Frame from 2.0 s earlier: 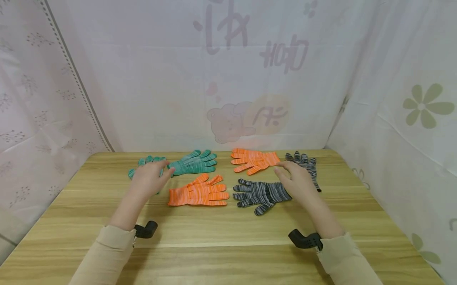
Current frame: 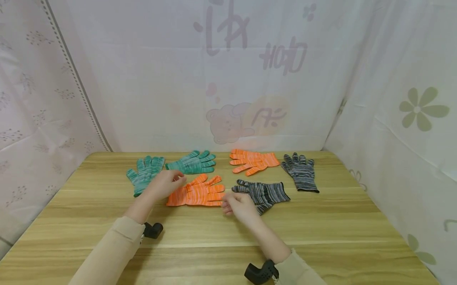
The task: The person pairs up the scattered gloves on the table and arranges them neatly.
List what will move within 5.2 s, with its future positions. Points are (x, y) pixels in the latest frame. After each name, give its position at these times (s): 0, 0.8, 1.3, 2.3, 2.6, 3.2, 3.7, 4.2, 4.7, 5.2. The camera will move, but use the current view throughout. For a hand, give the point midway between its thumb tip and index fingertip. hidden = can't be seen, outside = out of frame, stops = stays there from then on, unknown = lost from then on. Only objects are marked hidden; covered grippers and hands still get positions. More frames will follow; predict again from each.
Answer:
orange knit glove: (196, 195) (196, 195) (196, 195) (199, 197) (199, 197) (199, 200) (198, 201) (198, 203) (200, 204) (202, 206)
left hand: (195, 179) (197, 179) (199, 180) (201, 185) (201, 188) (198, 193) (201, 188) (199, 193) (200, 194) (201, 195)
right hand: (231, 197) (219, 203) (218, 204) (218, 203) (218, 203) (217, 202) (216, 202) (217, 201) (218, 203) (221, 206)

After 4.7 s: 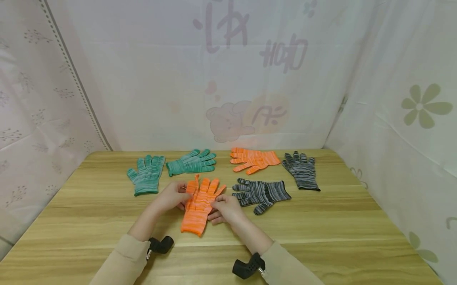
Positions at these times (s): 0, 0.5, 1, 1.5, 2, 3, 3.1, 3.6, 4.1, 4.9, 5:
orange knit glove: (201, 203) (203, 205) (203, 211) (205, 220) (204, 226) (204, 231) stops
left hand: (201, 194) (202, 194) (201, 199) (202, 207) (201, 214) (198, 220) (199, 219) (199, 220) (196, 217) (199, 205) (200, 206)
right hand: (219, 202) (222, 205) (224, 210) (225, 222) (225, 228) (227, 228) (227, 228) (227, 229) (227, 228) (218, 242) (217, 247)

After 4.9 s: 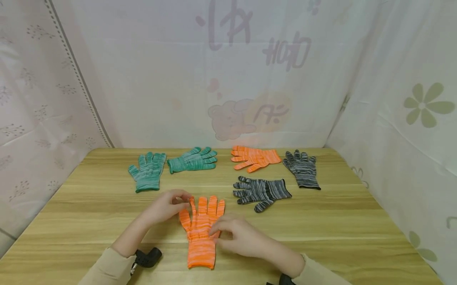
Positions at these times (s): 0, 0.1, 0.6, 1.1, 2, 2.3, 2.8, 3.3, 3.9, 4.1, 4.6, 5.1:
left hand: (200, 202) (201, 203) (200, 206) (200, 208) (211, 195) (213, 198) (213, 198) (210, 197) (211, 196) (211, 193) (220, 178) (225, 162)
right hand: (219, 239) (217, 244) (218, 250) stops

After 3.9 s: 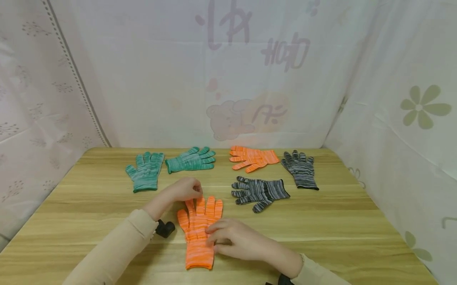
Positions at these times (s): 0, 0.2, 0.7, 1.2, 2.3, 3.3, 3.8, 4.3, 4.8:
left hand: (209, 196) (210, 193) (218, 178) (223, 162) (230, 155) (233, 149) stops
right hand: (217, 245) (221, 234) (239, 202) (264, 172) (286, 153) (287, 147) stops

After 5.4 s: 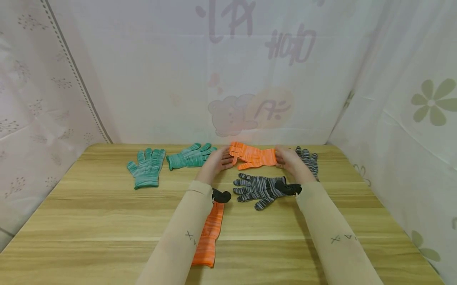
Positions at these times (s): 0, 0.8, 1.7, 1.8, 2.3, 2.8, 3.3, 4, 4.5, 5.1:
orange knit glove: (256, 156) (256, 156) (258, 152) (258, 151) (257, 153) (255, 157) (255, 165) (251, 173) (246, 177) (243, 180)
left hand: (237, 148) (238, 147) (238, 144) (239, 143) (240, 142) (238, 144) (235, 150) (229, 158) (223, 161) (224, 163)
right hand: (284, 147) (282, 148) (285, 144) (286, 144) (285, 147) (285, 154) (284, 160) (282, 171) (276, 178) (272, 180)

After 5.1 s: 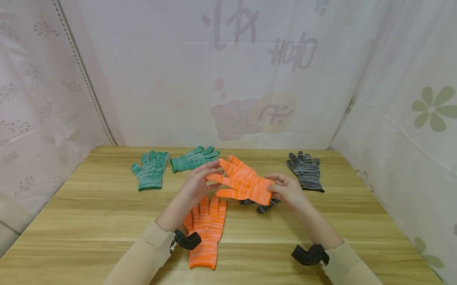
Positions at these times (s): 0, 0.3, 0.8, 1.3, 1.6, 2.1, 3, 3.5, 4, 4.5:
orange knit glove: (245, 182) (242, 184) (241, 191) (239, 198) (239, 201) (237, 206) (234, 207) (236, 203) (236, 199) (233, 201)
left hand: (226, 165) (225, 164) (226, 166) (229, 170) (227, 169) (228, 170) (220, 173) (219, 178) (217, 181) (226, 192)
right hand: (273, 182) (270, 185) (264, 188) (257, 198) (258, 197) (256, 199) (252, 200) (253, 197) (255, 194) (252, 197)

